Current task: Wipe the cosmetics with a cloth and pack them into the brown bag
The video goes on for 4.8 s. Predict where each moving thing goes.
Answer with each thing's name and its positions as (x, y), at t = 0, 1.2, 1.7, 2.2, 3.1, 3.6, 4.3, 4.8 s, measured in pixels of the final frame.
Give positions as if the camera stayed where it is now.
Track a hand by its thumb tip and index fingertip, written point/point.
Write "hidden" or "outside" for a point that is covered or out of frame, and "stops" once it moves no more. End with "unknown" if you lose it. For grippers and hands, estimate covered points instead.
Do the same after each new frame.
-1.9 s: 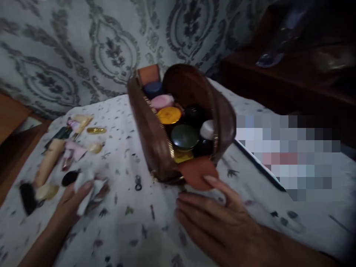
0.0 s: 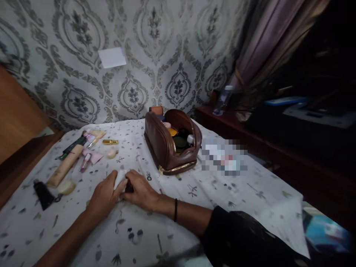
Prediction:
white cloth: (120, 179) (111, 189) (116, 197) (110, 196) (113, 198) (115, 199) hidden hidden
jar with black lid: (128, 187) (118, 191) (123, 183) (120, 187) (119, 184) (124, 180) (181, 128) (171, 137)
left hand: (124, 178)/(120, 183) (117, 173)/(115, 167) (114, 177)/(117, 177) (113, 176)/(116, 174) unknown
right hand: (122, 195)/(126, 186) (119, 214)/(114, 177) (116, 198)/(116, 175) (115, 202)/(114, 178) (116, 196)/(117, 178) (121, 189)/(120, 173) (181, 134)/(182, 120) (172, 142)/(167, 132)

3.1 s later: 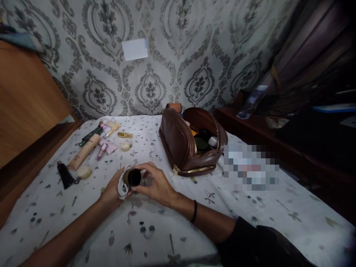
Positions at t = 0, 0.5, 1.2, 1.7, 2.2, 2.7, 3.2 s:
jar with black lid: (132, 177) (138, 174) (210, 127) (195, 135) hidden hidden hidden
right hand: (130, 188)/(132, 171) (136, 183)/(136, 166) (207, 134)/(210, 119) (192, 142)/(188, 130) (193, 152)/(191, 149) (187, 148)/(187, 147) (186, 150)/(186, 148)

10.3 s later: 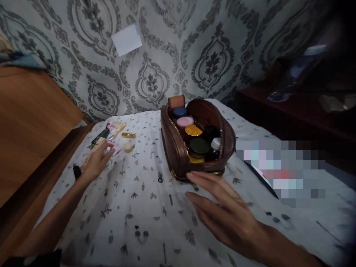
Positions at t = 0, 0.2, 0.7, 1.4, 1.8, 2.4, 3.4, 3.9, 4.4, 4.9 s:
white cloth: (107, 151) (112, 157) (128, 174) (127, 177) (136, 182) (131, 186) (130, 186) (126, 190) (129, 179) (134, 183)
small cream jar with gold lid: (128, 148) (128, 146) (135, 159) (142, 172) (140, 175) (138, 180) (137, 179) (134, 182) (137, 178) (144, 173)
left hand: (115, 148)/(115, 146) (128, 149)/(125, 142) (134, 161)/(134, 154) (132, 176)/(134, 167) (137, 175)/(141, 166) (131, 170)/(134, 166) (127, 163)/(140, 169) (125, 166)/(135, 169) (125, 162)/(128, 162) (139, 188)/(141, 165)
right hand: (198, 200)/(187, 197) (164, 197)/(155, 195) (139, 164)/(140, 164) (135, 180)/(141, 170) (139, 186)/(136, 176) (136, 190)/(135, 177) (128, 192)/(136, 180) (126, 196)/(132, 177) (128, 188)/(139, 177) (134, 182)/(143, 170)

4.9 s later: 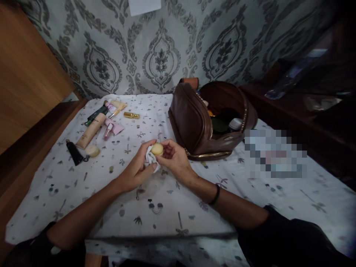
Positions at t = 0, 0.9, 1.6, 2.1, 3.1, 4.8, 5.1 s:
white cloth: (150, 158) (143, 154) (144, 155) (156, 153) hidden (130, 154) (130, 154)
small cream jar with gold lid: (157, 150) (155, 148) (152, 157) (153, 154) (155, 148) hidden (209, 121)
brown leather cosmetic bag: (211, 121) (211, 121) (211, 121) (211, 121) (211, 121) (206, 127) (205, 128)
left hand: (157, 162)/(156, 141) (148, 153)/(151, 147) (154, 158)/(157, 151) (149, 158)/(159, 149) (137, 147)/(137, 147) unknown
right hand: (151, 157)/(157, 147) (154, 154)/(148, 143) (150, 164)/(156, 157) (153, 155)/(158, 154) (152, 157)/(157, 145) (197, 170)/(189, 155) (193, 169)/(196, 141)

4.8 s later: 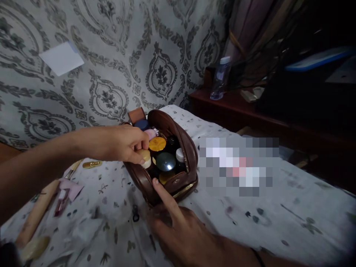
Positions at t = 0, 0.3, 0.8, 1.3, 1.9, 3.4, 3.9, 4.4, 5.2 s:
white cloth: (83, 226) (83, 226) (83, 226) (83, 226) (83, 226) (83, 226) (83, 226) (83, 226) (89, 232)
small cream jar with gold lid: hidden (149, 164) (152, 171) (151, 169) (152, 170) hidden hidden hidden hidden
dark green tube: (43, 184) (43, 184) (43, 184) (43, 184) (43, 184) (43, 184) (43, 181) (62, 187) (108, 204)
right hand: (160, 230)/(143, 214) (153, 231)/(146, 190) (155, 226)/(143, 193) (156, 230)/(149, 228) (158, 230)/(148, 228) unknown

